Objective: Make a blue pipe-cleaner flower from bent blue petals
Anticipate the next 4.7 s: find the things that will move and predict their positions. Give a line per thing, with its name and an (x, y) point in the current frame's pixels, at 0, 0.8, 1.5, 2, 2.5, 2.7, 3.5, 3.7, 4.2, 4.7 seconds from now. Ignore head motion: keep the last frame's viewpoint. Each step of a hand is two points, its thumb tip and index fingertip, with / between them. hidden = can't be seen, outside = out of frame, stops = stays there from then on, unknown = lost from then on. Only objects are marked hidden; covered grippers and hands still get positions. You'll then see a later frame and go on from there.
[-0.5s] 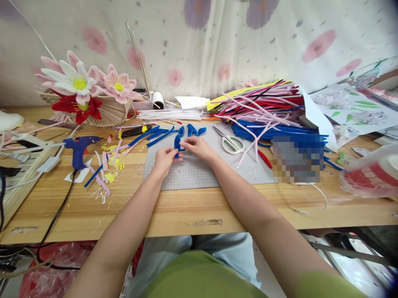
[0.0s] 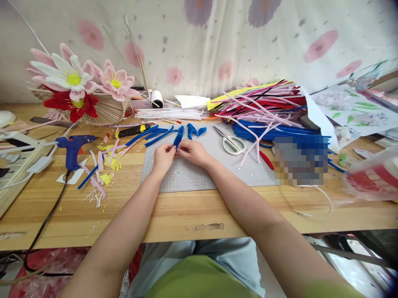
blue pipe-cleaner petal: (177, 142) (180, 148) (180, 148) (182, 146) (182, 147) (182, 146) stops
left hand: (176, 147)/(178, 146) (181, 153)/(183, 150) (182, 153)/(181, 154) (183, 150)/(183, 150) (184, 151)/(184, 154) (183, 151)/(183, 154) (181, 148)/(183, 148) (180, 146)/(179, 146) (179, 149)/(178, 146) (183, 150)/(182, 151)
right hand: (179, 150)/(180, 153) (178, 144)/(184, 145) (178, 144)/(182, 145) (179, 143)/(184, 144) (179, 149)/(184, 147) (179, 148)/(183, 143) stops

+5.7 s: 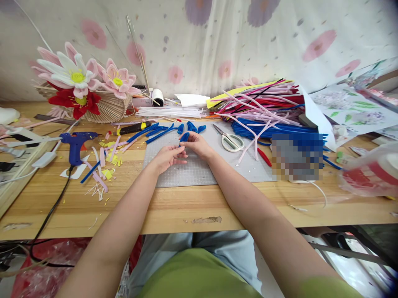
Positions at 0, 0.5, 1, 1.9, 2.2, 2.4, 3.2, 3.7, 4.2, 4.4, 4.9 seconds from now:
blue pipe-cleaner petal: (183, 142) (184, 143) (182, 145) (179, 153) (177, 149) (177, 148) (175, 145) (184, 147) (182, 147) (180, 146) (181, 143)
left hand: (184, 149)/(184, 150) (186, 150)/(184, 152) (187, 151)/(183, 155) (183, 149)/(180, 151) (181, 143)/(177, 146) (182, 144)/(180, 145) (171, 143)/(170, 146) (179, 149)/(178, 154) (178, 150)/(176, 154) (176, 143)/(174, 151) (177, 143)/(175, 150)
right hand: (179, 145)/(181, 140) (181, 147)/(182, 142) (181, 145)/(180, 144) (179, 143)/(184, 147) (179, 141)/(183, 145) (180, 142)/(180, 139) (180, 145)/(183, 148) (187, 143)/(190, 147) (186, 144)/(190, 147) (186, 143)/(190, 146) (180, 138)/(190, 130)

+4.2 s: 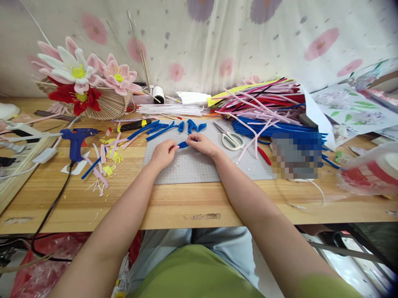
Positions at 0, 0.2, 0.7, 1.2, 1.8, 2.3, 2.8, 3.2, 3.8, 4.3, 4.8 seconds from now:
blue pipe-cleaner petal: (183, 145) (181, 143) (181, 140) (184, 136) (179, 140) (168, 139) (172, 144) (170, 137) (172, 140) (180, 141) (178, 141)
left hand: (178, 147)/(176, 151) (177, 140)/(175, 149) (178, 140)/(175, 148) (179, 135)/(177, 145) (172, 133)/(172, 144) (175, 137)/(171, 143) (177, 139)/(174, 143) (174, 134)/(170, 139) (178, 142)/(173, 146) (179, 146)/(175, 145) (180, 146)/(174, 142)
right hand: (186, 142)/(190, 145) (186, 140)/(190, 144) (180, 136)/(191, 128) (174, 135)/(180, 141) (180, 130)/(186, 137) (172, 143)/(178, 149) (169, 145)/(175, 149) (171, 145)/(172, 146) (177, 147)/(176, 146) (178, 143)/(179, 139) (178, 143)/(179, 139)

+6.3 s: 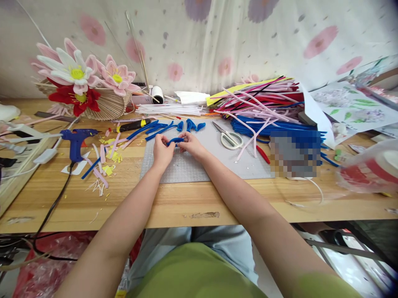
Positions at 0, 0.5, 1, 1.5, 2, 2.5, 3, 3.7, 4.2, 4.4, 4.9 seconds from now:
left hand: (174, 143)/(167, 140) (176, 143)/(175, 144) (178, 143)/(177, 144) (177, 143)/(176, 143) (175, 142)/(174, 142) (176, 143)/(175, 145) (182, 143)/(180, 145) (183, 142)/(182, 145) (181, 141)/(181, 144) (182, 141)/(182, 144) (182, 145)/(180, 144)
right hand: (177, 144)/(179, 138) (179, 142)/(180, 138) (179, 142)/(180, 137) (178, 141)/(180, 136) (177, 142)/(179, 137) (177, 140)/(181, 136) (178, 135)/(181, 140) (175, 137)/(180, 132) (175, 136)/(179, 133) (176, 135)/(179, 133) (185, 130)/(191, 139)

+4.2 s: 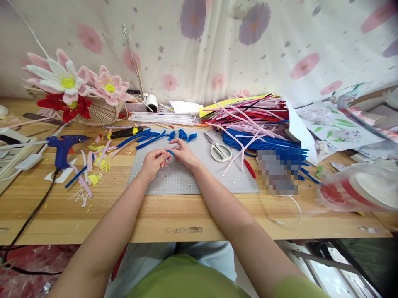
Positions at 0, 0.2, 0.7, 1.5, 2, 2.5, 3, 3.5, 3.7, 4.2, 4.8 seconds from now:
blue pipe-cleaner petal: (171, 151) (171, 152) (173, 153) (157, 155) (162, 155) (169, 153) (171, 152) (173, 152) (172, 153) (174, 149) (161, 149)
left hand: (170, 154)/(171, 156) (171, 153)/(171, 156) (170, 157)/(169, 156) (166, 148)/(160, 150) (163, 146)/(164, 153) (169, 154)/(167, 161) (175, 160)/(172, 160) (173, 161)/(174, 162) (174, 161)/(173, 163) (174, 157)/(175, 159) (169, 158)/(170, 157)
right hand: (165, 148)/(170, 144) (165, 147)/(170, 145) (175, 143)/(181, 151) (163, 152)/(167, 159) (165, 151)/(170, 158) (167, 152)/(170, 152) (166, 148)/(175, 156) (167, 147)/(165, 157) (163, 151)/(163, 157) (169, 143)/(161, 151) (164, 156)/(165, 151)

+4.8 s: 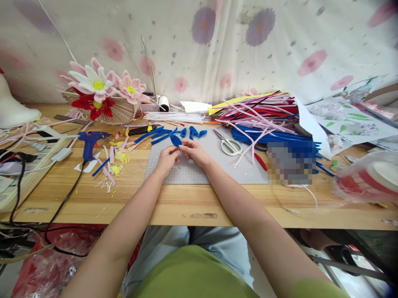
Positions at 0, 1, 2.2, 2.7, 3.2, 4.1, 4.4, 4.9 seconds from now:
blue pipe-cleaner petal: (176, 142) (174, 151) (171, 147) (171, 151) (171, 146) (175, 144) (176, 143) (205, 131)
left hand: (184, 150)/(183, 149) (179, 148)/(176, 151) (179, 146)/(169, 141) (176, 147)/(170, 140) (179, 144)/(170, 143) (170, 136)/(172, 143) (172, 139)/(174, 142) (176, 144)/(175, 143)
right hand: (180, 147)/(179, 144) (175, 152)/(179, 155) (178, 154)/(180, 155) (178, 155)/(179, 156) (178, 152)/(178, 154) (179, 149)/(180, 152) (180, 150)/(181, 152) (203, 137)/(203, 140)

